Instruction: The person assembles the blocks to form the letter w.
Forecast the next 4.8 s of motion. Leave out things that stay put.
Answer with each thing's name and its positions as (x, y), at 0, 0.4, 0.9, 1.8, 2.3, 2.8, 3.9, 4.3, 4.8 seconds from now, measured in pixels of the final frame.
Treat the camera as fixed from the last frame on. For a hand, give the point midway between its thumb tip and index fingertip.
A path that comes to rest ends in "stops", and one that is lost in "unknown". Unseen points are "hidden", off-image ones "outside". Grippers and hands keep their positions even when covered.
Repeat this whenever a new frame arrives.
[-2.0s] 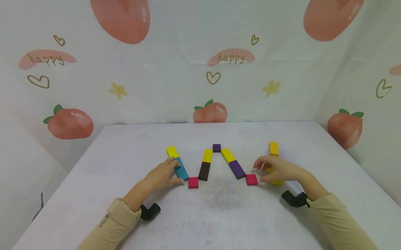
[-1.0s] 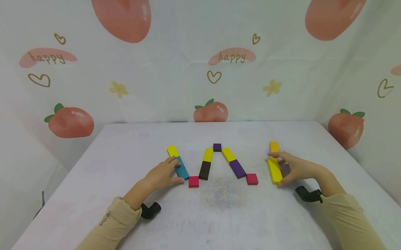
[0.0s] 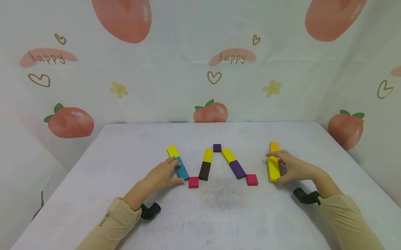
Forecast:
long yellow block: (274, 169) (269, 168) (265, 166) (262, 165) stops
right hand: (271, 171) (267, 169) (263, 167) stops

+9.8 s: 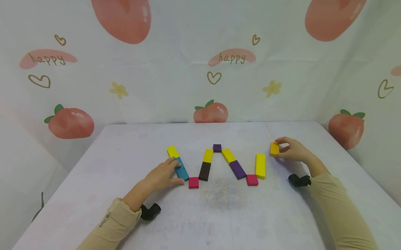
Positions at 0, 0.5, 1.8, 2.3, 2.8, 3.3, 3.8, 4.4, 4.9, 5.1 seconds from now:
short orange block: (274, 149) (273, 148) (266, 146) (264, 146) (262, 147) stops
right hand: (274, 149) (273, 148) (266, 146) (264, 147) stops

